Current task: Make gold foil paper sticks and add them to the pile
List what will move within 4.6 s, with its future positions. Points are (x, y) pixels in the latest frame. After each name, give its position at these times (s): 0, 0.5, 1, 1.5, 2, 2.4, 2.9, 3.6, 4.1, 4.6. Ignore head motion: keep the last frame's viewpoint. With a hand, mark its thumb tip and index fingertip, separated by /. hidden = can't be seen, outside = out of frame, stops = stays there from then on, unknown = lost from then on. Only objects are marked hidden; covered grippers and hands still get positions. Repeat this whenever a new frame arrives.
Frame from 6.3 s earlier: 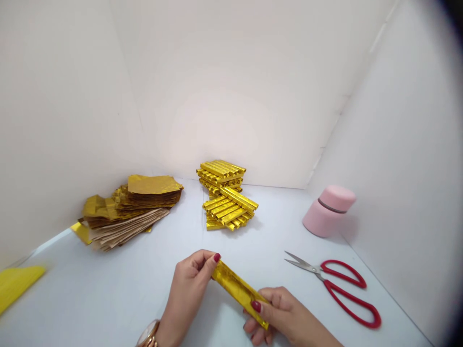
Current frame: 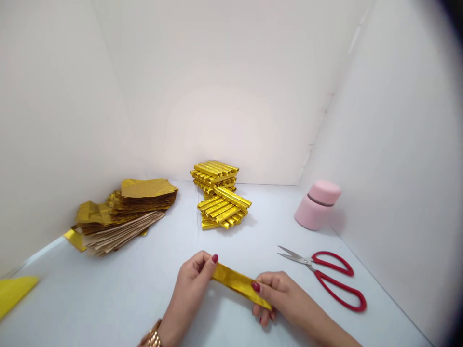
folded gold foil paper strip: (241, 285) (238, 270) (241, 266) (239, 268) (237, 279) (237, 280) (236, 278) (236, 278) (232, 279) (236, 280)
left hand: (217, 255)/(214, 272) (212, 251)/(210, 267) (219, 259)/(219, 268) (214, 263)/(215, 270) (209, 280)/(215, 292) (236, 308)/(231, 274) (241, 336)/(243, 279) (245, 340)/(238, 279) (231, 324)/(231, 278) (236, 295)/(234, 258)
right hand: (251, 280)/(254, 300) (264, 267)/(260, 276) (269, 261)/(265, 269) (265, 268)/(258, 270) (267, 285)/(256, 290) (269, 289)/(256, 289) (227, 320)/(221, 274) (266, 307)/(269, 271) (237, 323)/(234, 277) (236, 321)/(234, 274)

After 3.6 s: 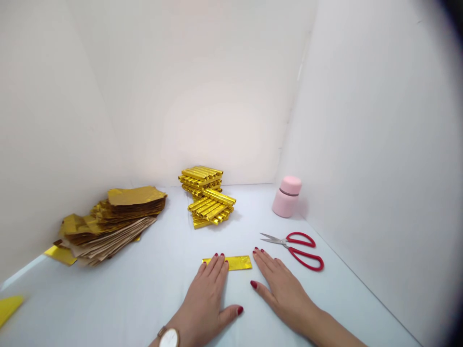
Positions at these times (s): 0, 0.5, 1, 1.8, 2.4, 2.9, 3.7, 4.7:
left hand: (238, 308)/(229, 264) (226, 299)/(223, 264) (228, 275)/(224, 247) (237, 282)/(229, 252) (231, 276)/(228, 253) (235, 278)/(228, 252) (239, 238)/(232, 228) (228, 271)/(225, 247)
right hand: (253, 280)/(253, 253) (230, 296)/(225, 262) (230, 295)/(225, 260) (250, 284)/(244, 257) (235, 232)/(227, 223) (242, 233)/(234, 223) (241, 231)/(232, 228) (242, 231)/(230, 229)

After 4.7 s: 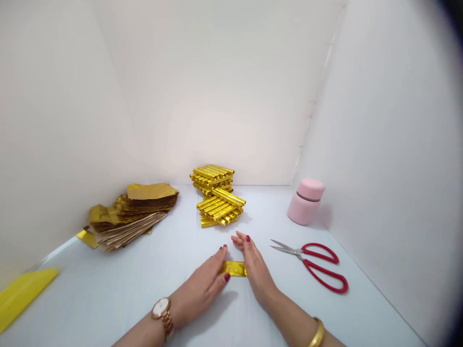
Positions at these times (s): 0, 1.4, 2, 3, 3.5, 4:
folded gold foil paper strip: (231, 269) (229, 277) (233, 268) (235, 268) (236, 272) (235, 278)
left hand: (231, 276)/(230, 250) (221, 268)/(229, 268) (217, 256)/(219, 266) (219, 274)/(225, 268) (221, 280)/(228, 287) (209, 283)/(217, 282)
right hand: (249, 236)/(238, 232) (245, 270)/(239, 266) (254, 251)/(248, 261) (252, 255)/(249, 261) (260, 265)/(261, 251) (264, 292)/(258, 299)

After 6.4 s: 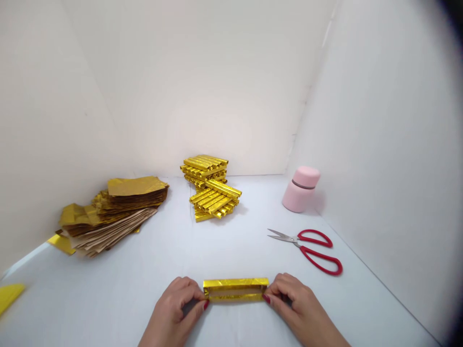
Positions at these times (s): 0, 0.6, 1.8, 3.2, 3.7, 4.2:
left hand: (204, 298)/(206, 310) (204, 297)/(208, 310) (203, 291)/(202, 304) (200, 290)/(199, 303) (207, 296)/(236, 294) (222, 312)/(236, 299)
right hand: (269, 292)/(274, 308) (269, 290)/(274, 304) (269, 286)/(272, 302) (270, 288)/(271, 296) stops

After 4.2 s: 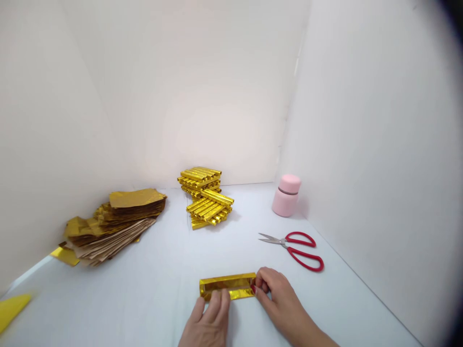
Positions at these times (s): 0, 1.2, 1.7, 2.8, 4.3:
left hand: (217, 311)/(229, 299) (226, 330)/(226, 298) (219, 333)/(218, 301) (221, 330)/(217, 301) (223, 325)/(218, 303)
right hand: (260, 286)/(259, 293) (257, 317)/(237, 301) (261, 315)/(243, 298) (254, 318)/(237, 302) (245, 321)/(238, 296)

